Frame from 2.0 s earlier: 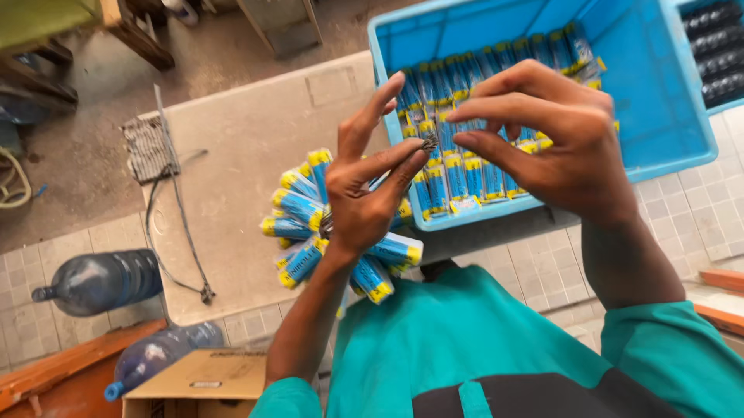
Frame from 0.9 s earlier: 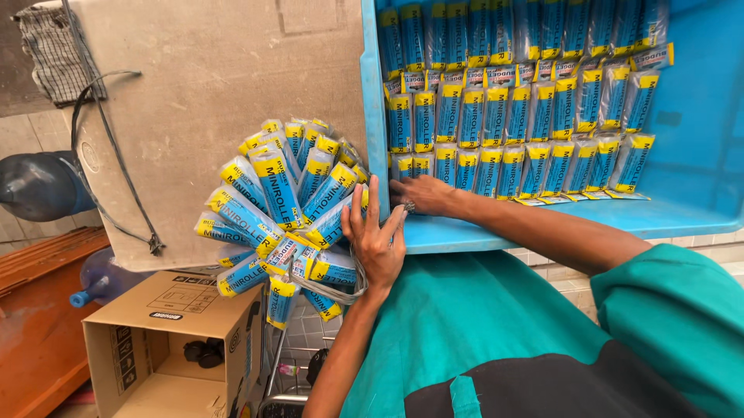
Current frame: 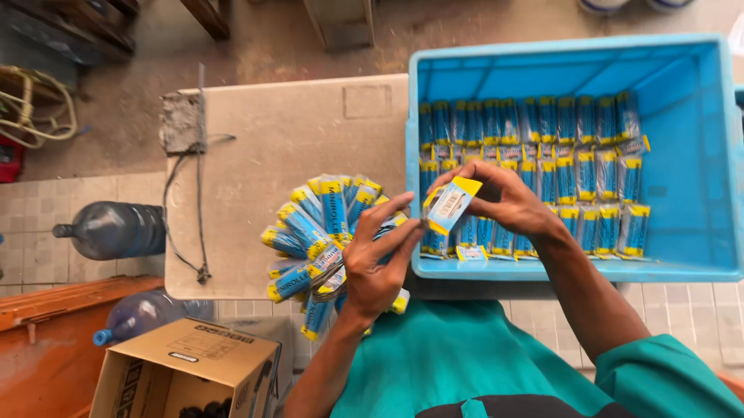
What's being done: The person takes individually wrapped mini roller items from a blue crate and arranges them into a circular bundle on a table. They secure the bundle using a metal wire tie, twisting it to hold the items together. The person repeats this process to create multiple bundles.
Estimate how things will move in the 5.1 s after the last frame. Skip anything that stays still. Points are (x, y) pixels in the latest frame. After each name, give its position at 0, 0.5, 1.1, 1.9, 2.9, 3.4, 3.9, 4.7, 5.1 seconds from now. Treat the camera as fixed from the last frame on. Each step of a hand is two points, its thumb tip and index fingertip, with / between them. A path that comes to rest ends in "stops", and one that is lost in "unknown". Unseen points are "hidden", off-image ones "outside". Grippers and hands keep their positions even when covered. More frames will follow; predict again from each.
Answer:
bunch of dark wire ties: (351, 268) (304, 236) (301, 264) (316, 307) (299, 293) (330, 268) (314, 306) (300, 334) (277, 353)
wrapped blue and yellow mini roller: (446, 214) (319, 244) (351, 290) (349, 320) (358, 339) (348, 303) (347, 285) (378, 271) (377, 270)
left hand: (422, 233)/(423, 223) (307, 247)/(301, 233) (296, 271)/(292, 264) (316, 305)/(296, 311) (322, 298)/(330, 313) (331, 280)/(339, 293) (343, 266)/(331, 271) (339, 273)/(347, 261) (353, 263)/(354, 246)
right hand: (459, 207)/(451, 193) (343, 239)/(327, 197) (356, 279)/(347, 225) (376, 313)/(330, 312) (345, 312)/(325, 307) (363, 254)/(352, 253) (341, 287)/(348, 274) (334, 289)/(341, 280) (306, 320)/(310, 306)

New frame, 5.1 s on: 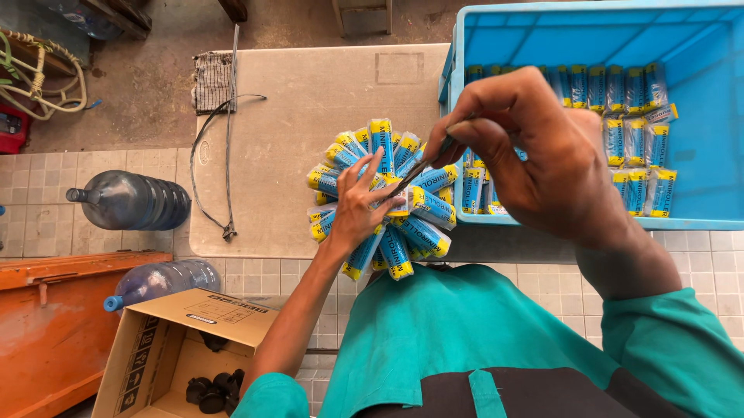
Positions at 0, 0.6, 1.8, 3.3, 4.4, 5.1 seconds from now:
bunch of dark wire ties: (418, 168) (411, 162) (400, 158) (471, 223) (408, 163) (427, 162)
wrapped blue and yellow mini roller: hidden hidden hidden (467, 200) (453, 92) (482, 84)
left hand: (400, 201)/(401, 184) (398, 193)/(399, 186) (412, 141)/(433, 131) (496, 170)/(496, 171) (419, 89)/(422, 76) (452, 91)/(455, 67)
right hand: (460, 122)/(460, 114) (456, 104)/(463, 100) (410, 124)/(401, 102) (473, 191)/(474, 197) (469, 118)/(441, 80) (536, 105)/(467, 90)

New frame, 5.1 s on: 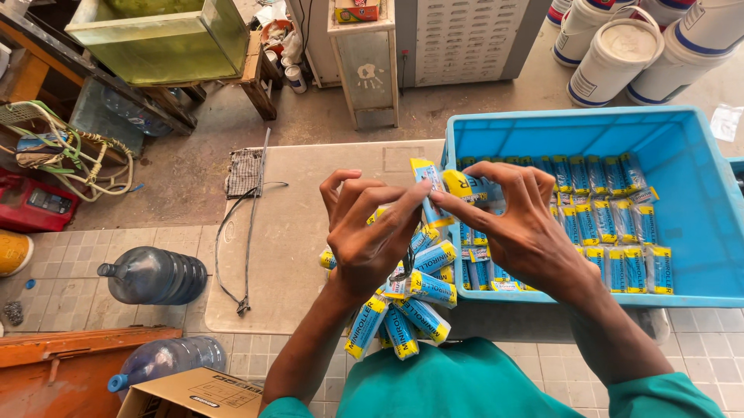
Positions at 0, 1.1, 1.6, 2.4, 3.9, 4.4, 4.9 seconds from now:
bunch of dark wire ties: (409, 253) (410, 249) (413, 240) (433, 203) (403, 231) (408, 234) (413, 239)
wrapped blue and yellow mini roller: (453, 192) (439, 210) (438, 230) (448, 237) (428, 256) stops
left hand: (427, 200)/(424, 188) (423, 214)/(429, 215) (418, 217)/(432, 224) (430, 223)/(433, 225) (413, 279)/(415, 254) (403, 275)/(403, 246) (397, 279)/(368, 258)
right hand: (500, 206)/(440, 198) (430, 225)/(423, 202) (433, 214)/(426, 208) (440, 180)/(437, 182) (414, 206)/(421, 204) (425, 205)/(430, 203) (430, 199)/(438, 202)

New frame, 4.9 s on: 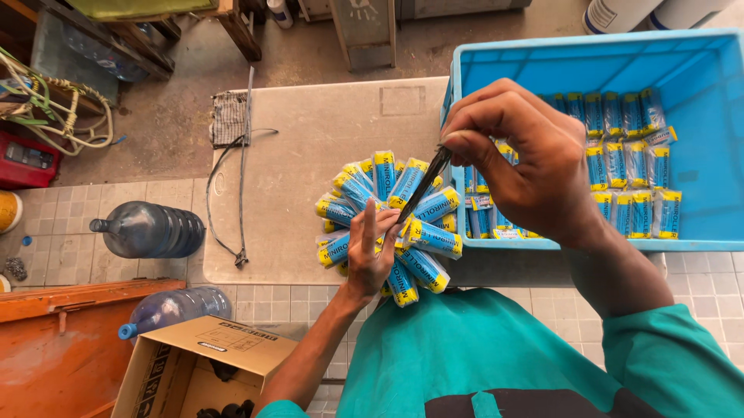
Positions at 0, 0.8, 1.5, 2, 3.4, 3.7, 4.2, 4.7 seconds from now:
bunch of dark wire ties: (425, 182) (409, 176) (491, 158) (429, 218) (410, 179) (383, 194) (391, 197) (397, 196)
wrapped blue and yellow mini roller: hidden hidden hidden (511, 204) (433, 131) (398, 135) (416, 136) (425, 164)
left hand: (400, 229)/(369, 207) (417, 166)/(430, 169) (503, 147)/(515, 137) (514, 212)/(516, 213) (391, 133)/(394, 117) (357, 144)/(355, 133) (387, 153)/(373, 132) (409, 156)/(407, 156)
right hand: (448, 134)/(456, 137) (462, 130)/(437, 121) (493, 168)/(488, 161) (525, 216)/(505, 214) (436, 160)/(423, 124) (411, 164)/(375, 141) (429, 156)/(394, 137) (455, 165)/(418, 149)

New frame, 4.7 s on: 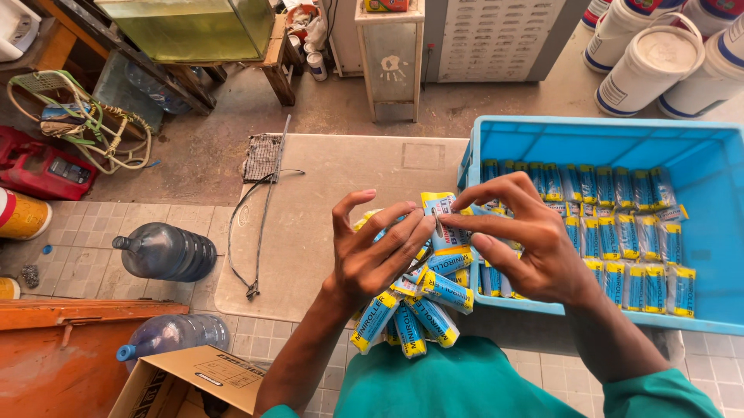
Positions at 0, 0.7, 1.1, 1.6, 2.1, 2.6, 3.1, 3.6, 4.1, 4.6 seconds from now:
circular bundle of wrapped mini rollers: (409, 288) (409, 288) (409, 288) (409, 288) (409, 288) (409, 288) (409, 288) (409, 288) (402, 274) (400, 271)
bunch of dark wire ties: (421, 258) (431, 248) (427, 225) (427, 218) (454, 230) (462, 217) (442, 236) (438, 241) (441, 244) (443, 249)
wrapped blue and yellow mini roller: (449, 232) (448, 254) (447, 271) (470, 267) (492, 287) (455, 279) (469, 294) (413, 225) (406, 230) (401, 226)
left hand: (434, 222)/(433, 223) (443, 250)/(436, 238) (441, 247)/(438, 252) (443, 238)/(440, 256) (445, 238)/(446, 245) (443, 245)/(456, 239) (440, 251)/(443, 246) (426, 247)/(435, 242) (416, 259)/(428, 231) (434, 297)/(420, 250)
right hand: (477, 238)/(444, 218) (445, 260)/(441, 226) (444, 257)/(439, 236) (450, 231)/(446, 231) (476, 213)/(467, 222) (476, 197)/(474, 198) (471, 203)/(473, 203) (478, 203)/(477, 203) (482, 206)/(481, 206) (490, 203)/(492, 204)

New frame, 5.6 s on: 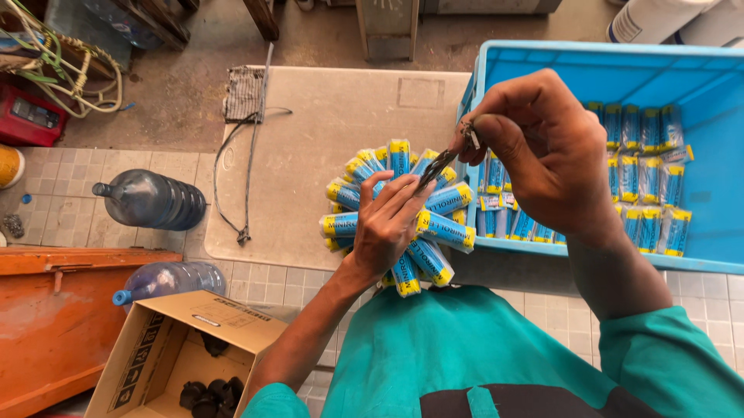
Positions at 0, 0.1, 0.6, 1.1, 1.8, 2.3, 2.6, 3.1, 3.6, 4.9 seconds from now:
bunch of dark wire ties: (438, 166) (441, 149) (431, 119) (444, 166) (456, 159) (473, 147) (508, 158) (447, 209) (421, 237) (401, 144)
wrapped blue and yellow mini roller: hidden hidden hidden hidden hidden hidden hidden (543, 194) (498, 224) (434, 159)
left hand: (422, 197)/(432, 184) (423, 176)/(436, 167) (426, 139)/(464, 119) (448, 158)/(481, 128) (461, 150)/(473, 141) (466, 147)/(461, 146) (510, 159)/(494, 158) (549, 210)/(544, 211) (513, 231)/(513, 231) (403, 144)/(403, 130)
right hand: (480, 121)/(484, 117) (481, 116)/(482, 109) (438, 157)/(414, 151) (441, 174)/(441, 174) (458, 162)/(456, 141) (474, 145)/(484, 143) (521, 152)/(531, 144) (563, 196)/(554, 188) (515, 233)/(511, 239) (423, 179)/(425, 134)

